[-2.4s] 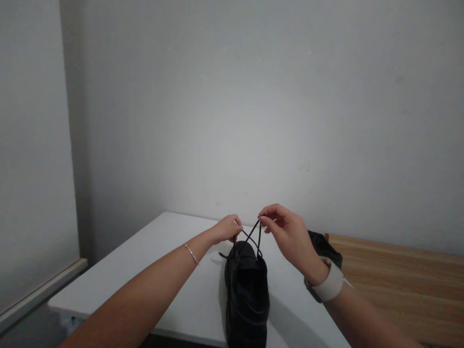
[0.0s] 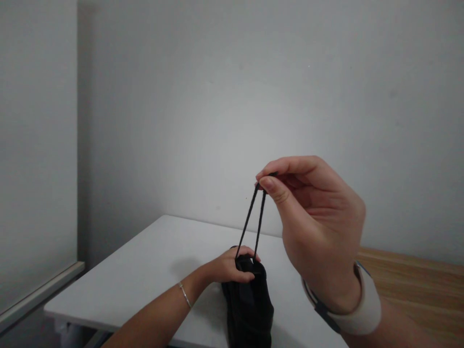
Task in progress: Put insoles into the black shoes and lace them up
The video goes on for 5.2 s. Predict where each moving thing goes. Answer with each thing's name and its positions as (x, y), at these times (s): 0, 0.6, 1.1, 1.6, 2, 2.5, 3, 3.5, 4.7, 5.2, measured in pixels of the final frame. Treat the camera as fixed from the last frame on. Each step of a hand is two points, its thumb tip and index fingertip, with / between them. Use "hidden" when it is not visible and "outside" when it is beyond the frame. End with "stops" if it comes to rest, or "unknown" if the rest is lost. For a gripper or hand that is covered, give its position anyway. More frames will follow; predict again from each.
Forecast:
black shoelace: (252, 222) (262, 211) (267, 222) (249, 245) (245, 256) (248, 260) (247, 260) (248, 259) (251, 249) (244, 257)
left hand: (254, 282)/(259, 262) (253, 281)/(261, 260) (287, 199)/(286, 204) (235, 171)/(237, 181) (176, 207)/(178, 212) (224, 261)/(228, 262) (230, 262)/(232, 266) (231, 262)/(235, 264) (245, 211)/(247, 214) (236, 229)/(227, 235)
right hand: (267, 177)/(267, 174) (277, 158)/(280, 155) (283, 162)/(285, 159) (311, 176)/(313, 178) (334, 231)/(335, 232) (263, 263)/(260, 261) (257, 265)/(257, 263) (258, 265)/(258, 266) (267, 222)/(267, 226) (276, 224)/(278, 228)

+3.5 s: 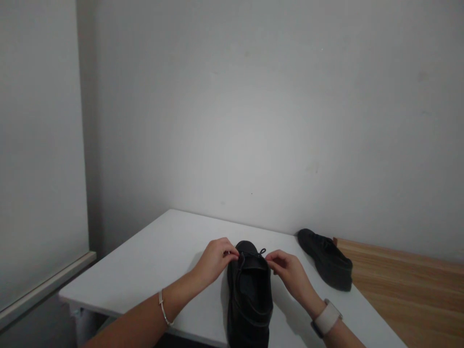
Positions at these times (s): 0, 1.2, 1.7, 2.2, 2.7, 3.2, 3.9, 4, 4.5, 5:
black shoelace: (254, 255) (258, 246) (251, 253) (253, 260) (253, 262) (253, 258) (299, 235) (305, 236) (252, 257) (257, 260)
left hand: (237, 258)/(241, 260) (251, 206)/(253, 209) (242, 224)/(232, 231) (245, 259)/(236, 268) (243, 262)/(235, 268) (244, 234)/(239, 241) (304, 241)/(304, 245) (304, 241)/(304, 247) (212, 213)/(215, 221) (235, 257)/(236, 262)
right hand: (265, 261)/(265, 262) (274, 217)/(275, 222) (284, 220)/(286, 224) (268, 261)/(279, 274) (277, 276)/(290, 282) (274, 240)/(274, 245) (265, 230)/(257, 222) (264, 227)/(260, 222) (309, 240)/(304, 240) (273, 264)/(272, 267)

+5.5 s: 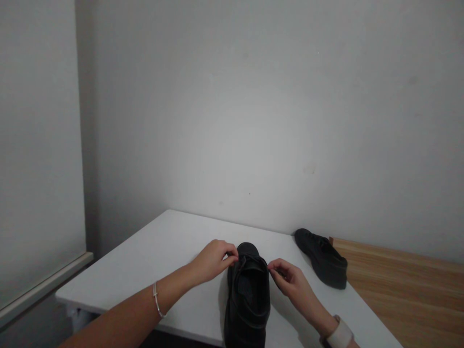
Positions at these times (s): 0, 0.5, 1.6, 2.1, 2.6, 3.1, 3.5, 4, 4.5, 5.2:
black shoelace: (252, 259) (255, 260) (254, 260) (258, 249) (253, 258) (254, 260) (254, 262) (261, 249) (255, 257) (256, 261)
left hand: (237, 259)/(239, 263) (239, 260)/(241, 263) (243, 264)/(247, 267) (254, 223)/(254, 227) (238, 261)/(232, 268) (244, 259)/(237, 267) (247, 258)/(242, 270) (262, 249)/(260, 271) (227, 227)/(226, 226) (235, 263)/(240, 268)
right hand: (268, 268)/(267, 271) (274, 269)/(268, 271) (266, 262)/(260, 269) (264, 231)/(264, 236) (271, 260)/(275, 268) (269, 265)/(278, 283) (266, 263)/(271, 283) (270, 250)/(263, 264) (289, 245)/(285, 237) (273, 270)/(272, 274)

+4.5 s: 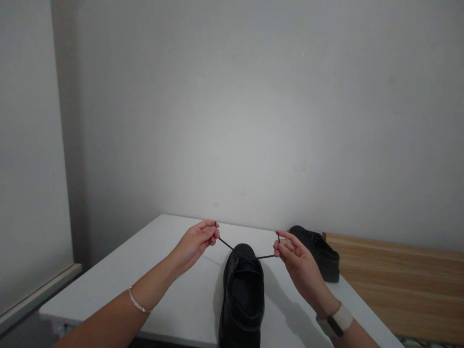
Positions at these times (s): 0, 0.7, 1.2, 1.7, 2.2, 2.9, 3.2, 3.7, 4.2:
black shoelace: (248, 257) (250, 261) (250, 263) (250, 262) (255, 250) (256, 251) (255, 250) (262, 261) (259, 265)
left hand: (219, 229)/(218, 228) (229, 265)/(234, 269) (238, 267)/(242, 267) (236, 269)/(243, 274) (258, 242)/(253, 242) (262, 249)/(260, 255) (260, 249)/(260, 258) (257, 268)/(261, 272) (244, 274)/(252, 283)
right hand: (280, 243)/(277, 236) (266, 269)/(266, 274) (264, 268)/(259, 270) (262, 270)/(255, 275) (260, 242)/(258, 245) (255, 242)/(253, 240) (260, 249)/(257, 251) (262, 256)/(254, 255) (267, 257)/(268, 255)

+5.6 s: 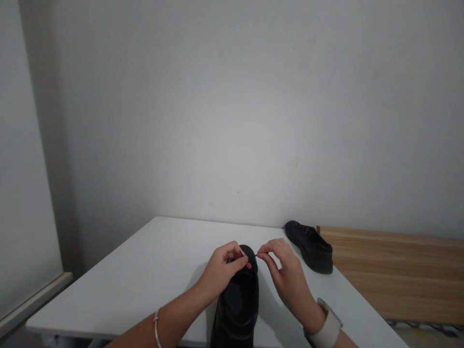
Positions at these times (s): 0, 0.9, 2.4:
black shoe: (236, 297) (236, 297) (248, 297)
left hand: (251, 258)/(246, 263) (244, 263)/(250, 269) (210, 286)/(212, 284)
right hand: (261, 254)/(261, 260) (247, 258)/(245, 264) (249, 326)/(256, 316)

